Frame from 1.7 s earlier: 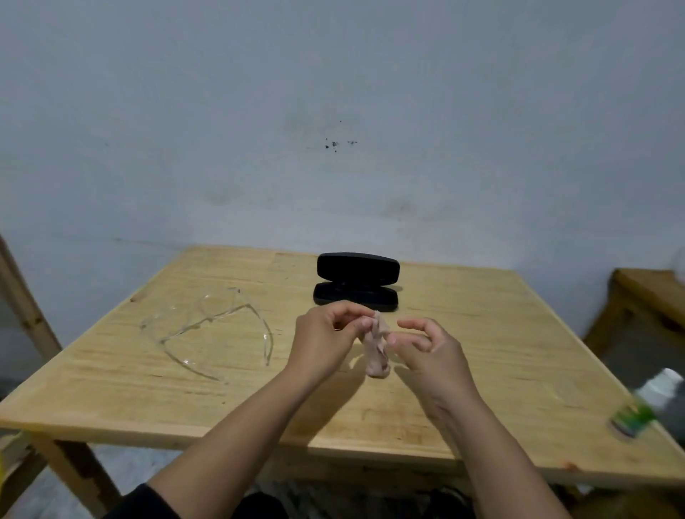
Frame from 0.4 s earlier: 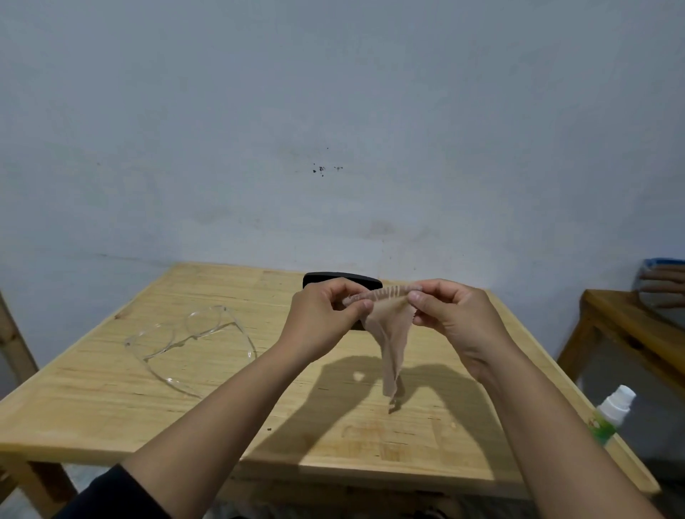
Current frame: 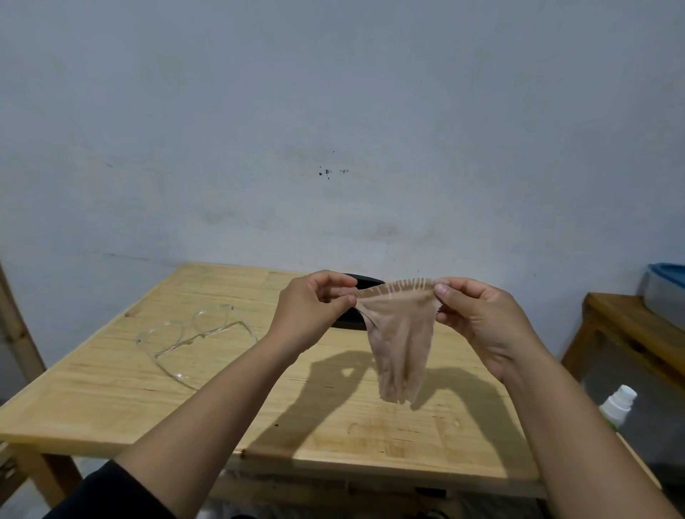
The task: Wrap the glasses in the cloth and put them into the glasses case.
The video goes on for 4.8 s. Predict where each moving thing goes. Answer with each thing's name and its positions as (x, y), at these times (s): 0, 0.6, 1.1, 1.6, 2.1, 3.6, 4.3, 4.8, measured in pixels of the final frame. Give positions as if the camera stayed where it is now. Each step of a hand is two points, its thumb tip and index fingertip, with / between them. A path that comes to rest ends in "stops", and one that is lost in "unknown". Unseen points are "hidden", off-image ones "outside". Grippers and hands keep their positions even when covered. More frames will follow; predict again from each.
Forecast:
beige cleaning cloth: (400, 334) (405, 341) (409, 346) (410, 339) (404, 334) (379, 391) (372, 383) (371, 374)
left hand: (355, 297)/(358, 285) (344, 299)/(348, 287) (411, 325)/(407, 294) (380, 322)/(376, 325) (358, 314)/(363, 314) (352, 361)/(360, 343) (342, 346)/(343, 334) (151, 348)/(174, 337)
right hand: (432, 289)/(428, 287) (445, 290)/(441, 287) (419, 297)/(412, 296) (439, 292)/(434, 290) (439, 286)/(436, 284) (422, 365)/(415, 347) (399, 345)/(389, 340) (273, 323)/(254, 318)

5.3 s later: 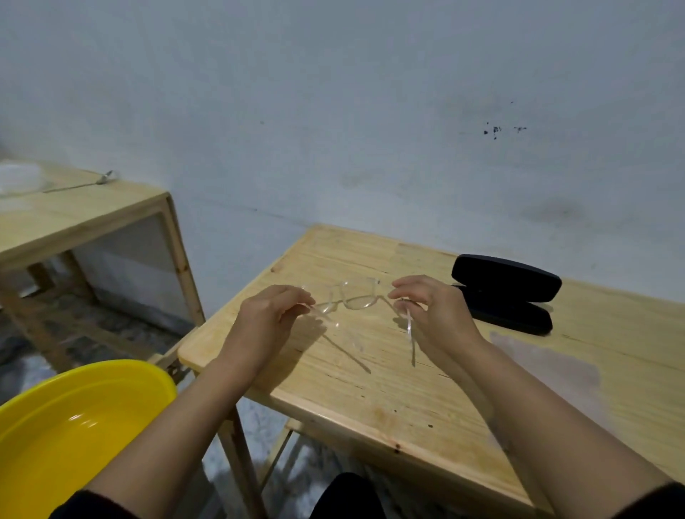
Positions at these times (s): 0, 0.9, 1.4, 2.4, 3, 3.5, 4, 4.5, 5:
beige cleaning cloth: (557, 380) (557, 380) (557, 380) (565, 420) (560, 387) (556, 380) (543, 379) (553, 378) (553, 398)
clear-framed glasses: (348, 302) (556, 386) (552, 391) (547, 369) (547, 369) (547, 369) (547, 369) (547, 369) (551, 378)
left hand: (302, 312)/(310, 305) (511, 330)/(525, 325) (511, 345)/(528, 341) (508, 428)/(513, 422) (517, 354)/(512, 361) (487, 329)/(487, 334) (513, 343)/(510, 335) (507, 334)/(515, 342) (518, 324)/(522, 338)
right hand: (407, 302)/(391, 299) (662, 363)/(656, 352) (657, 376)/(658, 368) (612, 469)/(606, 460) (629, 398)/(621, 393) (653, 405)/(650, 395) (595, 369)/(592, 361) (615, 369)/(617, 369) (636, 364)/(619, 378)

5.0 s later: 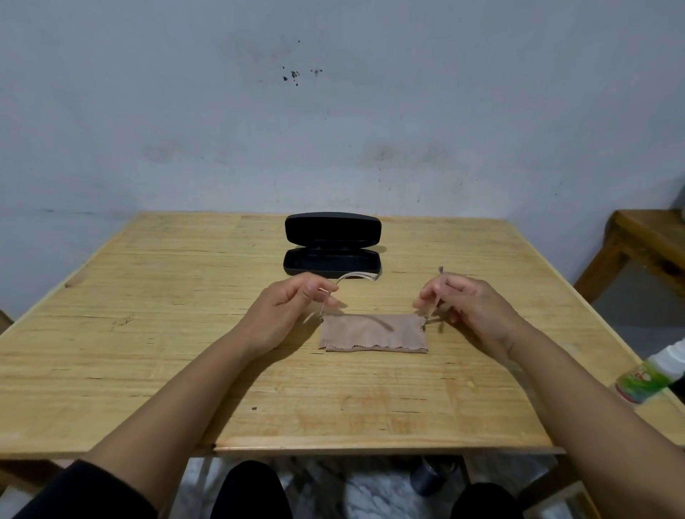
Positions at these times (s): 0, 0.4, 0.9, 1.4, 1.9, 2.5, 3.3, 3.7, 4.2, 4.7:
beige cleaning cloth: (374, 333) (374, 333) (374, 333) (377, 342) (342, 279) (330, 255) (331, 260) (332, 260) (331, 260) hidden
clear-framed glasses: (374, 317) (375, 312) (376, 318) (373, 324) (338, 261) (330, 244) (333, 251) (334, 251) (333, 250) hidden
left hand: (322, 278)/(340, 288) (327, 304)/(334, 302) (341, 312)/(350, 307) (338, 319)/(346, 314) (304, 256)/(309, 249) (297, 236)/(300, 232) (298, 246)/(288, 234) (305, 273)/(291, 250) (304, 274)/(288, 252) (300, 272)/(285, 248)
right hand: (433, 283)/(421, 301) (422, 315)/(418, 305) (407, 322)/(404, 313) (413, 330)/(411, 309) (380, 261)/(375, 258) (363, 238)/(361, 233) (375, 229)/(375, 233) (374, 213)/(372, 223) (372, 230)/(370, 232) (373, 251)/(368, 239)

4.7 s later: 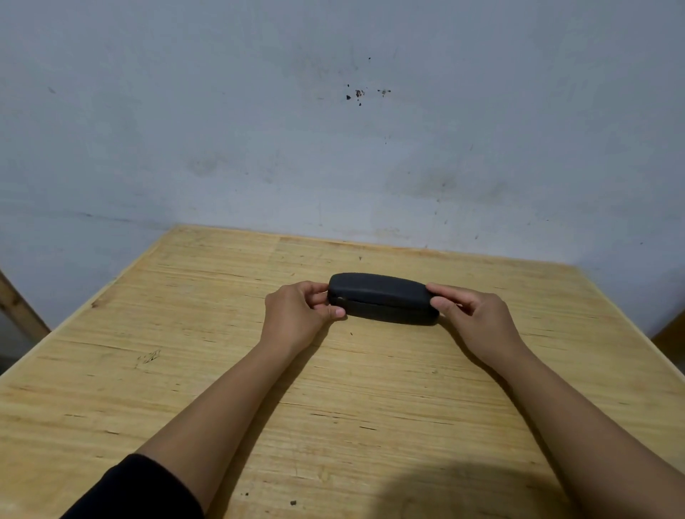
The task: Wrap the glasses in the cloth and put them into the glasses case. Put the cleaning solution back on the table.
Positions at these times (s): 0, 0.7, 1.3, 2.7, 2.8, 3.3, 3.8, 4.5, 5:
black glasses case: (383, 297) (387, 277) (380, 247) (370, 244) stops
left hand: (346, 315)/(330, 284) (348, 281)/(332, 254) (352, 244)/(341, 229) (441, 260)/(420, 251) (492, 274)/(467, 259) outside (675, 488)/(635, 427) outside outside
right hand: (434, 299)/(426, 283) (425, 293)/(434, 261) (412, 251)/(417, 232) (537, 277)/(552, 238) (610, 286)/(626, 242) outside outside outside outside

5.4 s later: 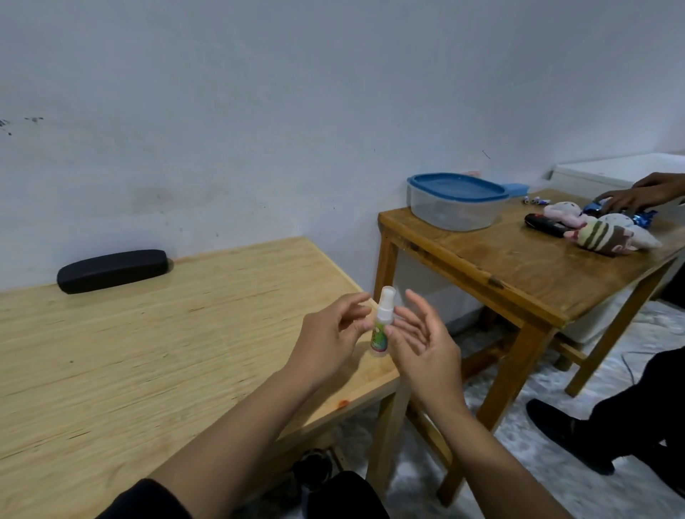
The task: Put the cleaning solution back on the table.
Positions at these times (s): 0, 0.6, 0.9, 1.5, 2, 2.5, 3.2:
small spray bottle with green label: (383, 320) (382, 323) (382, 322) (345, 298) (237, 263) (181, 236) (180, 235)
clear plastic bottle cap: (387, 296) (387, 298) (386, 299) (353, 274) (241, 242) (180, 217) (179, 217)
left hand: (372, 320)/(373, 289) (383, 341)/(382, 324) (384, 339)/(382, 324) (290, 295)/(281, 280) (164, 303)/(143, 289) stops
right hand: (385, 330)/(404, 290) (381, 330)/(386, 286) (382, 324)/(383, 288) (343, 312)/(349, 261) (240, 275)/(239, 229) (187, 242)/(182, 206) (182, 243)/(180, 203)

